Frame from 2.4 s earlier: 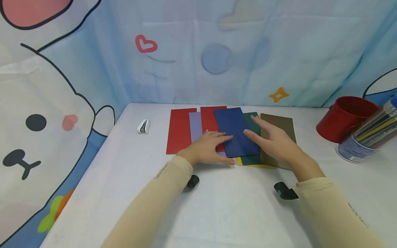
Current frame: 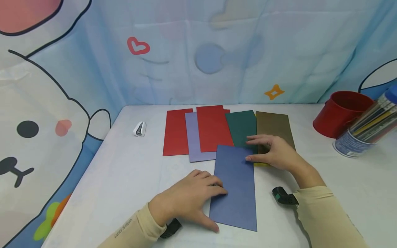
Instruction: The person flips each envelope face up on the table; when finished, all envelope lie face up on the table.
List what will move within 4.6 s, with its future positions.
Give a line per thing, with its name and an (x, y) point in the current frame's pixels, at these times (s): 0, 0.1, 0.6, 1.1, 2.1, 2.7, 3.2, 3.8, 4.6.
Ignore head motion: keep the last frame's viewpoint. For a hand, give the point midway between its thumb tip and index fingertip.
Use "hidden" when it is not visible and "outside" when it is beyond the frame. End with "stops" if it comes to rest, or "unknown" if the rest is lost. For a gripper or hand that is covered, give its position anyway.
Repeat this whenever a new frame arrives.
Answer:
dark blue envelope: (234, 185) (235, 186) (234, 184) (232, 165) (215, 158) (216, 178) (215, 182) (215, 186) (212, 186)
left hand: (234, 207) (234, 206) (233, 202) (232, 182) (204, 151) (206, 170) (204, 175) (201, 180) (199, 178)
right hand: (255, 151) (255, 154) (256, 157) (255, 155) (251, 150) (254, 169) (253, 173) stops

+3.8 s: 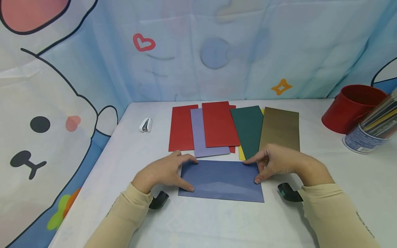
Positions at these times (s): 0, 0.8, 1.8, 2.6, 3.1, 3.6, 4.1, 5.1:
red envelope: (220, 124) (220, 124) (220, 124) (218, 125) (217, 132) (218, 135) (230, 151) (236, 173)
lavender envelope: (199, 132) (199, 132) (199, 132) (195, 119) (195, 127) (195, 134) (202, 138) (202, 138)
left hand: (206, 176) (205, 174) (223, 141) (222, 143) (218, 148) (216, 150) (223, 174) (230, 196)
right hand: (259, 171) (259, 169) (260, 150) (260, 152) (260, 152) (260, 151) (261, 141) (260, 149)

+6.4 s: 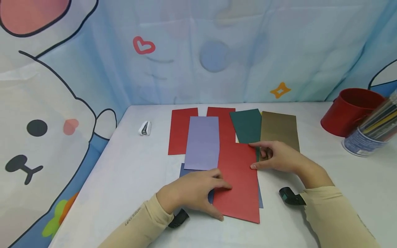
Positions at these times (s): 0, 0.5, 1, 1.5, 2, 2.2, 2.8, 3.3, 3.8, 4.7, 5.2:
red envelope: (238, 180) (237, 180) (239, 172) (238, 162) (232, 156) (223, 147) (221, 135) (223, 144) (225, 156) (224, 196) (223, 198)
left hand: (237, 202) (237, 201) (240, 187) (241, 180) (235, 166) (227, 154) (210, 133) (211, 141) (212, 152) (204, 184) (203, 178)
right hand: (259, 155) (259, 155) (260, 155) (259, 155) (259, 148) (260, 142) (260, 134) (260, 139) (259, 152) (263, 184) (263, 183)

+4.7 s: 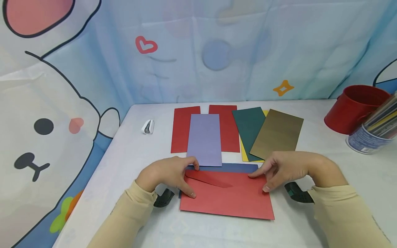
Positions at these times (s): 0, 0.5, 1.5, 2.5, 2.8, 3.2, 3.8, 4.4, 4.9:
lavender envelope: (205, 139) (205, 139) (205, 139) (206, 139) (207, 138) (207, 137) (209, 138) (213, 138) (236, 162)
left hand: (207, 182) (206, 176) (206, 157) (207, 156) (207, 155) (208, 154) (211, 152) (212, 152) (229, 178)
right hand: (266, 182) (266, 180) (263, 155) (262, 156) (262, 156) (262, 157) (262, 157) (262, 156) (262, 143)

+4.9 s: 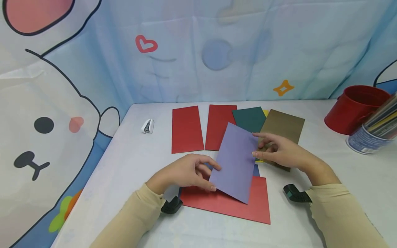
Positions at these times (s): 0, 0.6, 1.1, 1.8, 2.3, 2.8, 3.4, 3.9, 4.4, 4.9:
lavender envelope: (235, 162) (238, 170) (238, 171) (240, 156) (238, 148) (231, 130) (226, 138) (225, 154) (222, 176) (222, 184)
left hand: (228, 178) (232, 190) (234, 189) (235, 168) (227, 161) (218, 141) (209, 135) (211, 150) (209, 165) (209, 172)
right hand: (262, 143) (262, 148) (262, 150) (263, 148) (262, 144) (263, 131) (261, 136) (259, 150) (260, 170) (262, 176)

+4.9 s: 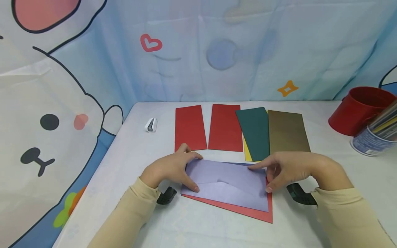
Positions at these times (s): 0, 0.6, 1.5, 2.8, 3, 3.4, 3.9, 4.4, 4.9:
red envelope: (190, 127) (190, 127) (189, 129) (186, 122) (204, 123) (223, 136) (227, 146) stops
brown envelope: (288, 134) (287, 128) (266, 132) stops
left hand: (212, 171) (198, 144) (195, 146) (191, 138) (202, 136) (219, 154) (223, 162) stops
right hand: (265, 176) (275, 142) (263, 149) stops

